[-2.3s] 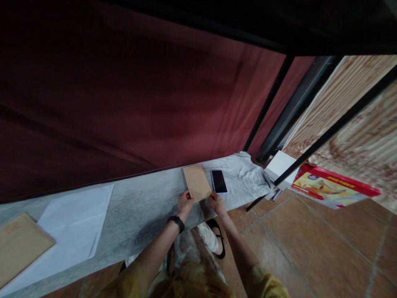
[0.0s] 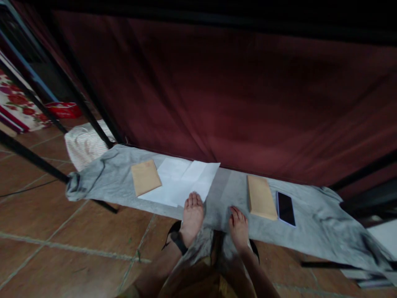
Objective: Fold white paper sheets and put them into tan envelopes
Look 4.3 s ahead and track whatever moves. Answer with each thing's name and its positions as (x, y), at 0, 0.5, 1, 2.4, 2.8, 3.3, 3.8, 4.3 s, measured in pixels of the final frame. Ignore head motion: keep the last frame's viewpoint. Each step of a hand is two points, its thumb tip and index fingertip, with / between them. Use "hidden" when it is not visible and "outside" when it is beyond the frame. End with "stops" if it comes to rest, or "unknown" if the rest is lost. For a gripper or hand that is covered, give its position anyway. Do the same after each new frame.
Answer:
white paper sheet: (196, 184) (214, 197) (217, 195) stops
left hand: (195, 208)/(199, 196) (232, 225)/(235, 216) (195, 203)/(194, 194) (206, 198)/(202, 187) (219, 192)/(218, 182) (219, 180)/(216, 172) (214, 187)/(211, 178) (208, 219)/(209, 205)
right hand: (233, 217)/(230, 209) (234, 202)/(233, 200) (237, 198)/(235, 192) (227, 201)/(230, 192) stops

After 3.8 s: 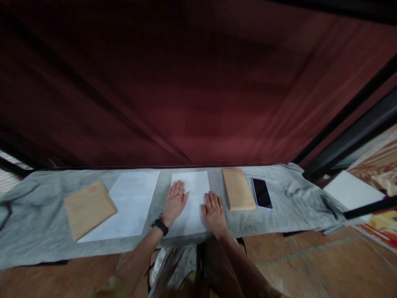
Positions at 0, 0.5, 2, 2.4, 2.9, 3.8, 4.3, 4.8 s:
white paper sheet: (189, 201) (189, 200) (189, 203) (190, 214) (190, 208) (189, 202) stops
left hand: (187, 194)/(182, 184) (184, 236)/(183, 218) (173, 235)/(182, 233) (172, 248)/(177, 228) (173, 226)/(175, 220) (171, 217)/(169, 222) (170, 216)/(170, 210) (171, 215)/(171, 206)
right hand: (204, 206)/(206, 194) (204, 206)/(206, 195) (215, 232)/(208, 217) (220, 230)/(211, 224) (216, 215)/(213, 214) (212, 210)/(211, 211) (212, 209)/(211, 200) (212, 209)/(211, 199)

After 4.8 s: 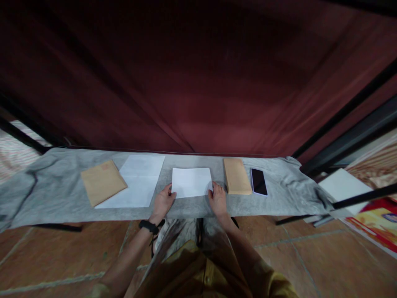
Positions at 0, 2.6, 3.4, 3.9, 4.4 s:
white paper sheet: (192, 182) (192, 185) (193, 197) (193, 190) (193, 186)
left hand: (174, 193)/(174, 186) (181, 184)/(181, 180) (172, 198)/(182, 193) (179, 216)/(185, 205) (175, 204)/(177, 204)

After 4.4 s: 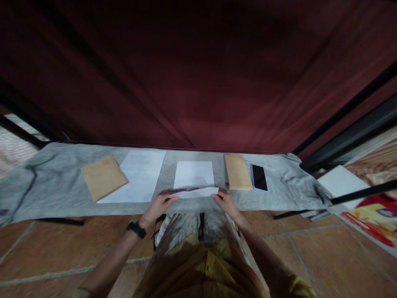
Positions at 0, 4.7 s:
white paper sheet: (194, 182) (193, 173)

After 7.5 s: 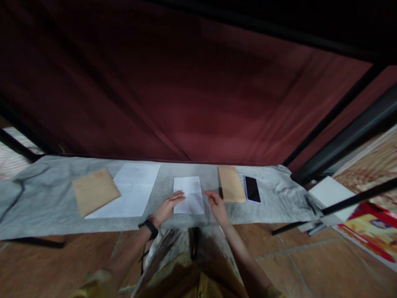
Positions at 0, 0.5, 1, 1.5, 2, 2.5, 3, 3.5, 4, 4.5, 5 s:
left hand: (172, 207)/(188, 200) (169, 202)/(182, 195) (190, 196)/(189, 187) (186, 196)/(187, 187) (181, 187)/(179, 179) (184, 212)/(183, 199) (179, 216)/(181, 203) (179, 217)/(181, 205) (176, 215)/(184, 206) (175, 213)/(177, 214) (174, 203)/(172, 210)
right hand: (209, 197)/(204, 194) (193, 204)/(193, 194) (194, 201)/(192, 194) (190, 190)/(191, 183) (193, 190)/(195, 182) (193, 190)/(196, 181) (200, 194)/(202, 185) (193, 216)/(192, 204) (193, 218)/(193, 204) (200, 209)/(198, 213) (203, 204)/(200, 205)

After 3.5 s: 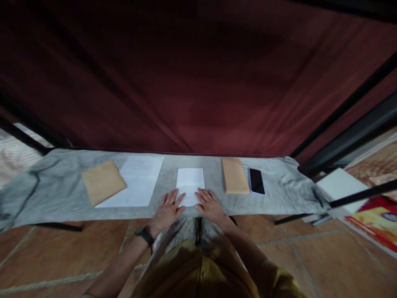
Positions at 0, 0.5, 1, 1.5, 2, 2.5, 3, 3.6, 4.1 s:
left hand: (182, 207)/(184, 196) (179, 205)/(187, 197) (178, 204)/(180, 204) (177, 194)/(176, 201) (179, 189)/(177, 195) stops
right hand: (196, 206)/(195, 195) (196, 208)/(196, 195) (202, 200)/(201, 204) (205, 195)/(203, 196) (206, 190)/(206, 191) (206, 189)/(206, 191) (205, 191)/(204, 193) (205, 188)/(206, 191) (206, 187)/(207, 190)

